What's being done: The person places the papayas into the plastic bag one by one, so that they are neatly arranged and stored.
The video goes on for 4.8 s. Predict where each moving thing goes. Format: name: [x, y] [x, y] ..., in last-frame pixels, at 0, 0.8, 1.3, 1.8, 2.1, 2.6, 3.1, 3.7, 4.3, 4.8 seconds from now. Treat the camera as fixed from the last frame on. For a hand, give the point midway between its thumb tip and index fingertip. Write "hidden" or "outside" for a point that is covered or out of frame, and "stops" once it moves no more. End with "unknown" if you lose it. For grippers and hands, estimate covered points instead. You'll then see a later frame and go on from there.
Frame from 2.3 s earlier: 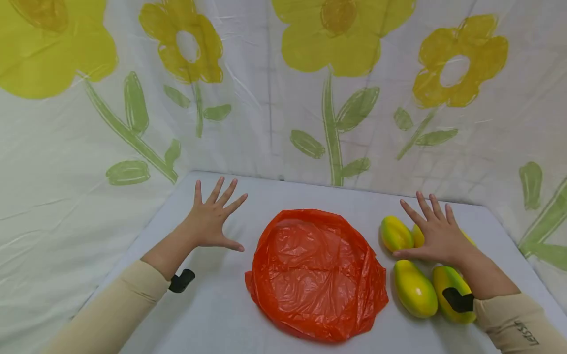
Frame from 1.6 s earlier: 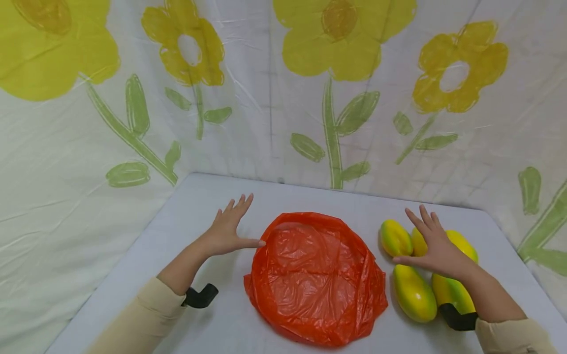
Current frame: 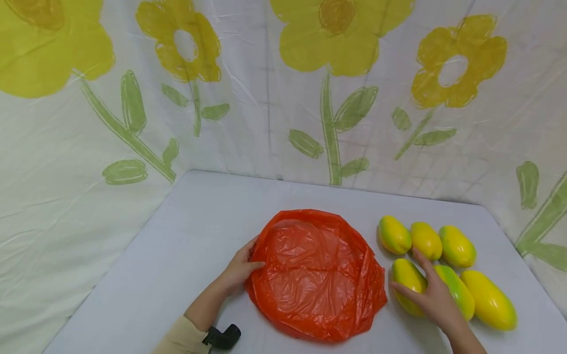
yellow-green papaya: [408, 286] [406, 283] [399, 263] [358, 237] [326, 229] [292, 233] [282, 236] stops
right hand: [400, 264] [395, 271] [392, 249] [358, 222] [324, 217] [289, 221] [278, 225] stops

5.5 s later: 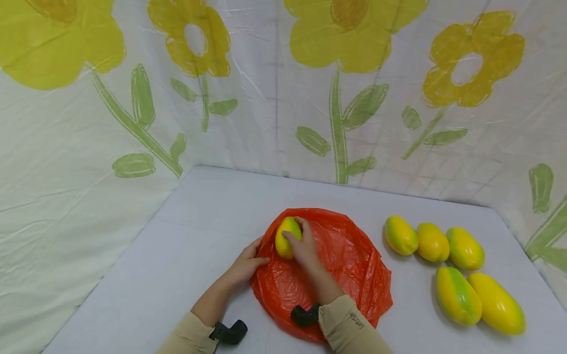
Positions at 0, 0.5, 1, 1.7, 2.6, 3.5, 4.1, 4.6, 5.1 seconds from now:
yellow-green papaya: [400, 236] [400, 236] [400, 236] [400, 236] [400, 236] [393, 228] [393, 227] [390, 219] [364, 217]
right hand: [285, 225] [283, 224] [290, 221] [355, 201] [400, 217] [390, 223] [389, 226] [387, 214] [363, 211]

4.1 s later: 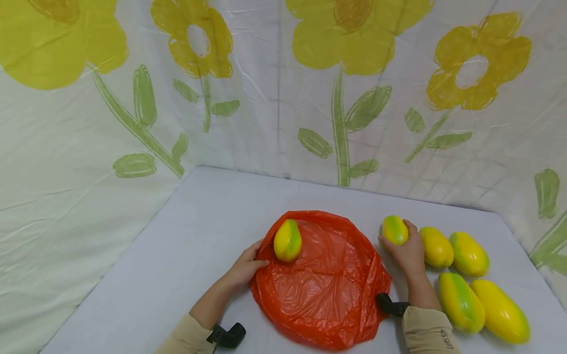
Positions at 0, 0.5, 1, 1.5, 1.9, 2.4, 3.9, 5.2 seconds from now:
yellow-green papaya: [395, 231] [392, 223] [366, 220] [334, 226] [317, 232] [313, 234] stops
right hand: [391, 229] [389, 218] [365, 214] [331, 221] [313, 226] [310, 228] [312, 227] [378, 234]

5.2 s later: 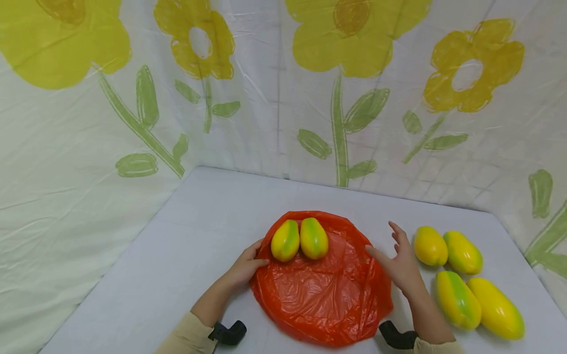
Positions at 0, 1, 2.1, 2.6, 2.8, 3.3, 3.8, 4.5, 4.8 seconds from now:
yellow-green papaya: [458, 300] [458, 300] [440, 289] [438, 287] [438, 287] [441, 284] [437, 275] [394, 239] [371, 234]
right hand: [376, 233] [451, 267] [432, 276] [432, 275] [432, 275] [437, 271] [435, 264] [389, 229] [366, 224]

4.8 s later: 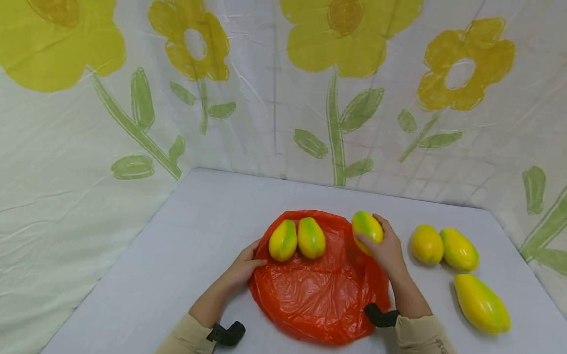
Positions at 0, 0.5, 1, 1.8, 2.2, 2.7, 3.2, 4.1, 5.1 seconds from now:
yellow-green papaya: [368, 232] [345, 228] [338, 231] [336, 234] stops
yellow papaya: [427, 245] [427, 245] [427, 245] [427, 245] [427, 245] [427, 245] [427, 245] [427, 245] [415, 238]
right hand: [363, 222] [340, 221] [334, 224] [331, 227] [331, 226] [343, 219] [389, 209] [428, 223] [414, 229]

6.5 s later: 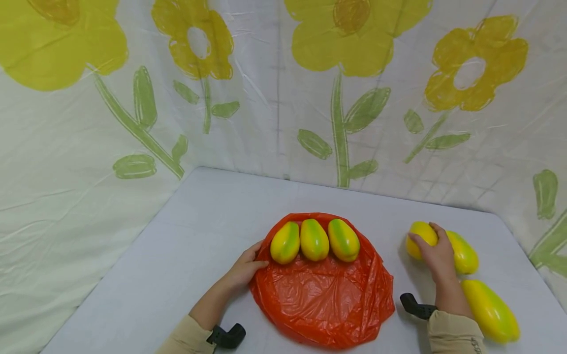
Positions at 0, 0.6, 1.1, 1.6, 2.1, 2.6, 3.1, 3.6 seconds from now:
yellow papaya: [422, 240] [418, 238] [416, 236] [391, 242] [347, 257] [305, 276] [269, 303] [271, 296]

